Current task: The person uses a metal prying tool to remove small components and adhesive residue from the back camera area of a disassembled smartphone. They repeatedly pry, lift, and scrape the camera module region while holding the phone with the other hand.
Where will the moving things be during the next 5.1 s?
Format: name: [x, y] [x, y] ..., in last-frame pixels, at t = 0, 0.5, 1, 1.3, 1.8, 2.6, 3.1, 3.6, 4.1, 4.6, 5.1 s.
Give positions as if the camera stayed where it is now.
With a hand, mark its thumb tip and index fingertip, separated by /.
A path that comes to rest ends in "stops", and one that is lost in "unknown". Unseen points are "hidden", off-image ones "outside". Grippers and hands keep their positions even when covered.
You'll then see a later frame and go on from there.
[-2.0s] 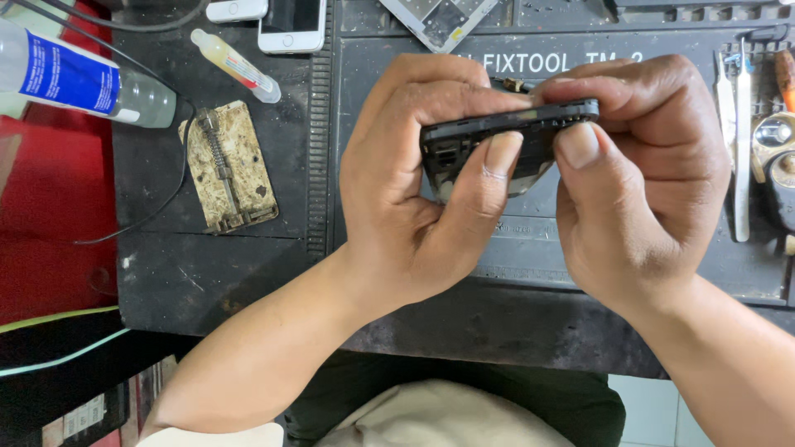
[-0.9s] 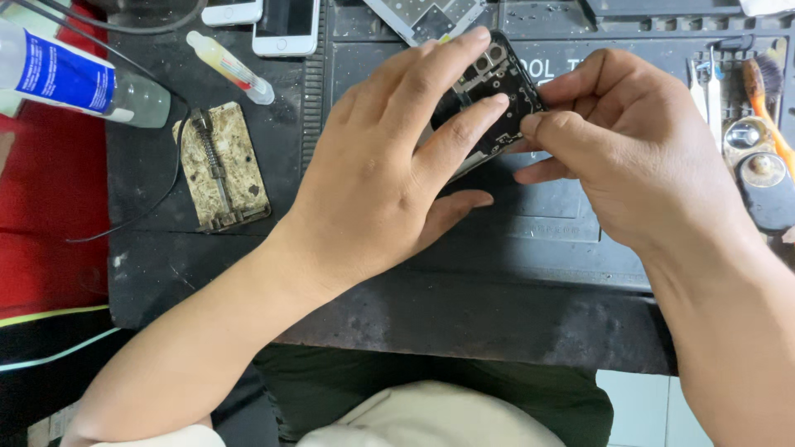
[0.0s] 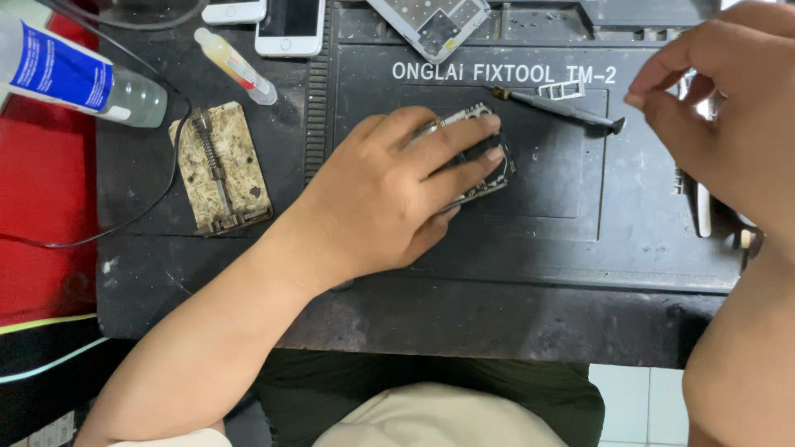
disassembled black smartphone: [429, 168] [440, 181] [436, 181] [437, 181] [443, 182] stops
gray precision screwdriver: [555, 108] [572, 109] [640, 79] [699, 54] [579, 186] [535, 197] [527, 201] [523, 191] [537, 191] [529, 198] [526, 208]
left hand: [445, 201]/[493, 157] [467, 219]/[507, 178] [461, 212]/[507, 178] [463, 219]/[506, 178] [461, 225]/[505, 197] [465, 216]/[508, 201] [460, 217]/[507, 200] [451, 219]/[507, 198] stops
right hand: [623, 105]/[635, 89] [568, 108]/[567, 94] [730, 52]/[749, 50] [744, 49]/[742, 12] [595, 168]/[720, 145] [564, 181]/[653, 160] [555, 189]/[638, 173] [550, 174]/[600, 141] [577, 186]/[616, 172] [575, 189]/[616, 174] [616, 177]/[601, 173]

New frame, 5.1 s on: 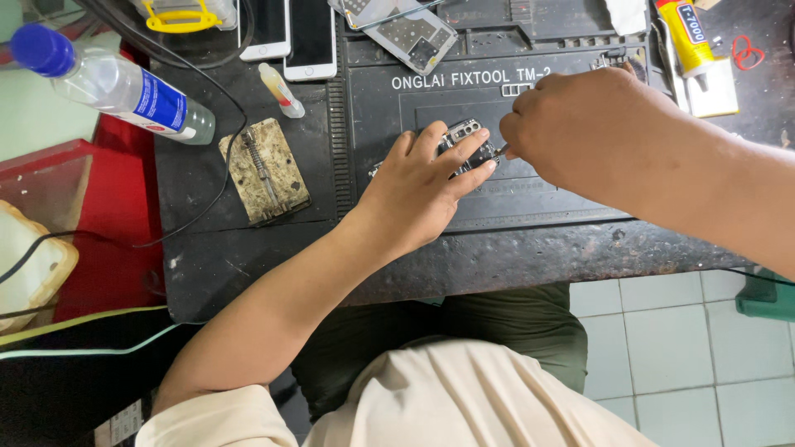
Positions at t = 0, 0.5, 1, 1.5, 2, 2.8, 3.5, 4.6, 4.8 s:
gray precision screwdriver: [507, 149] outside outside outside outside [609, 36] [605, 48] [596, 51] [631, 27]
left hand: [448, 186]/[490, 167] [474, 194]/[502, 157] [474, 58]/[474, 44] [469, 32]/[473, 39] [467, 22]/[467, 42] [519, 83]/[528, 107] [513, 86]/[527, 110] [503, 77]/[507, 95] [489, 93]/[485, 96]
right hand: [559, 141]/[549, 139] [601, 5]/outside outside outside outside [555, 70]/outside [548, 78]/[693, 3] [541, 73]/[691, 9] [562, 57]/outside

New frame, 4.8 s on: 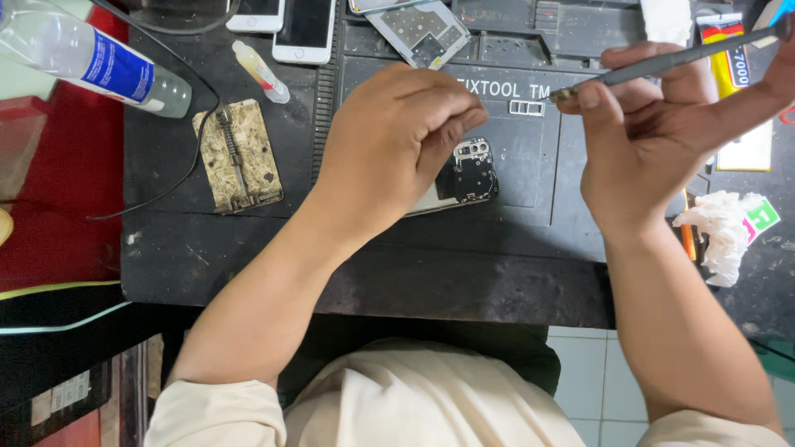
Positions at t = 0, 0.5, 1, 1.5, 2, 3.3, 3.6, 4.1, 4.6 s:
gray precision screwdriver: [665, 63] [564, 115] [544, 123] [530, 130] [517, 138] [502, 151] [536, 125] [676, 27] [711, 21]
left hand: [482, 119]/[478, 119] [466, 255]/[480, 184] [464, 250]/[480, 185] [464, 250]/[481, 184] [464, 252]/[481, 189] [463, 250]/[481, 190] [469, 245]/[482, 183] [496, 62]/[507, 51] [510, 29]/[506, 34]
right hand: [581, 82]/[773, 50] [533, 133]/[616, 88] [518, 140]/[582, 100] [515, 148]/[566, 116] [522, 128]/[589, 128] [529, 154]/[557, 150] [543, 118]/[576, 114] [656, 30]/[665, 18] [693, 20]/[695, 12]

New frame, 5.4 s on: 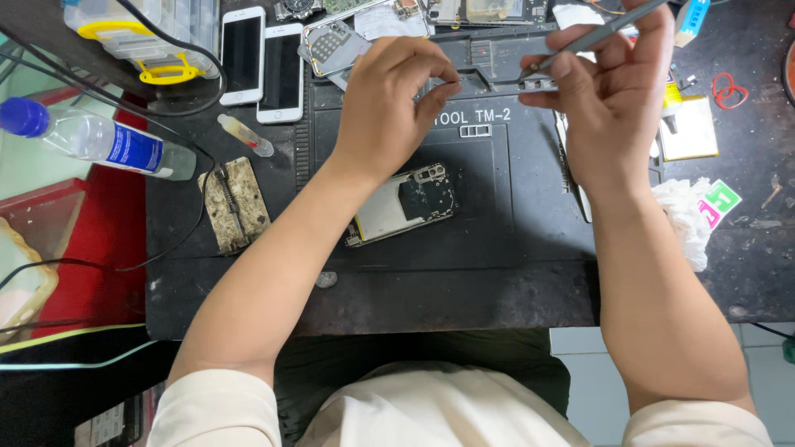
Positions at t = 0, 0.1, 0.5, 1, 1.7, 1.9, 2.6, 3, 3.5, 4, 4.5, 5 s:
gray precision screwdriver: [591, 40] [574, 54] [512, 118] [500, 122] [505, 107] [515, 87] [494, 102] [479, 124] [463, 134] [460, 137] [459, 139] [461, 145]
left hand: [459, 84]/[451, 83] [456, 102]/[447, 101] [435, 144]/[418, 144] [427, 145]/[410, 147] [433, 151]/[414, 129] [397, 133]/[382, 128] [406, 249]/[408, 187] [410, 254]/[413, 194] [405, 236]/[414, 196] [390, 209]/[414, 198] [388, 208]/[417, 196] [380, 210]/[412, 205]
right hand: [560, 52]/[610, 15] [527, 76]/[648, 13] [474, 132]/[578, 90] [465, 136]/[554, 93] [472, 127]/[566, 74] [484, 108]/[577, 46] [478, 121]/[533, 57] [468, 142]/[499, 95] [457, 148]/[478, 108] [454, 153]/[472, 116] [453, 157]/[471, 118] [461, 149]/[489, 132]

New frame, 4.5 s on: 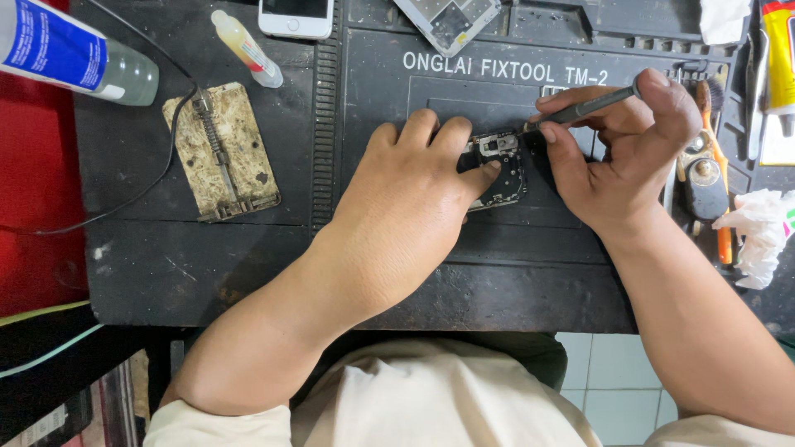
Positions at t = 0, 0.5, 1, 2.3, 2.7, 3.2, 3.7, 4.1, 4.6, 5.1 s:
gray precision screwdriver: [584, 109] [555, 112] [550, 121] outside outside outside [727, 20] [683, 56] [686, 64] [679, 86]
left hand: [451, 186]/[490, 174] [436, 185]/[477, 184] [441, 189]/[481, 185] [516, 64]/[531, 37] [520, 47]/[539, 24] [564, 4]/[568, 11] [561, 94]/[548, 91] [548, 104]/[538, 99] [538, 103]/[534, 97] [535, 92]/[527, 95]
right hand: [552, 129]/[639, 86] [556, 118]/[600, 100] [548, 133]/[621, 120] outside outside outside [623, 64]/outside [586, 82]/outside [580, 83]/outside [578, 91]/outside

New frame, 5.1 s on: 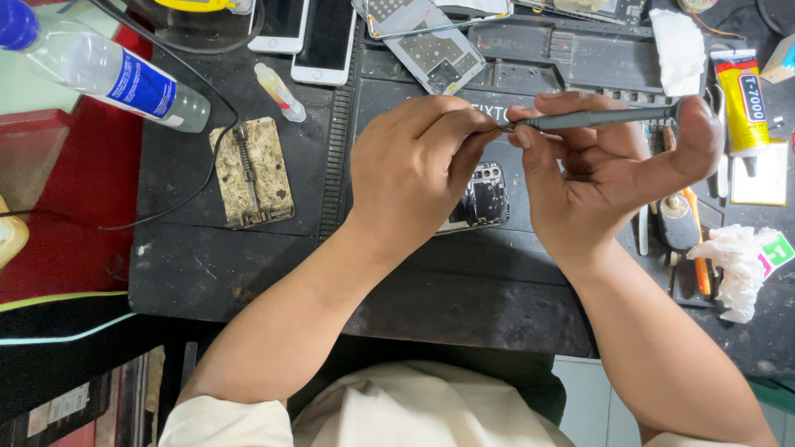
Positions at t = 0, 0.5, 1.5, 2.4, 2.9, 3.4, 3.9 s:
gray precision screwdriver: [591, 119] [604, 100] [640, 71] [550, 165] [539, 169] [533, 176] [506, 180]
left hand: [492, 125]/[488, 127] [496, 123]/[492, 120] [457, 130]/[462, 126] [445, 249]/[473, 195] [440, 238]/[467, 198] [440, 229]/[470, 198] [437, 218]/[478, 197]
right hand: [529, 125]/[667, 110] [538, 113]/[705, 80] [611, 86]/[737, 43] [521, 181]/[585, 155] [516, 185]/[572, 165] [511, 186]/[564, 180] [501, 176]/[564, 168]

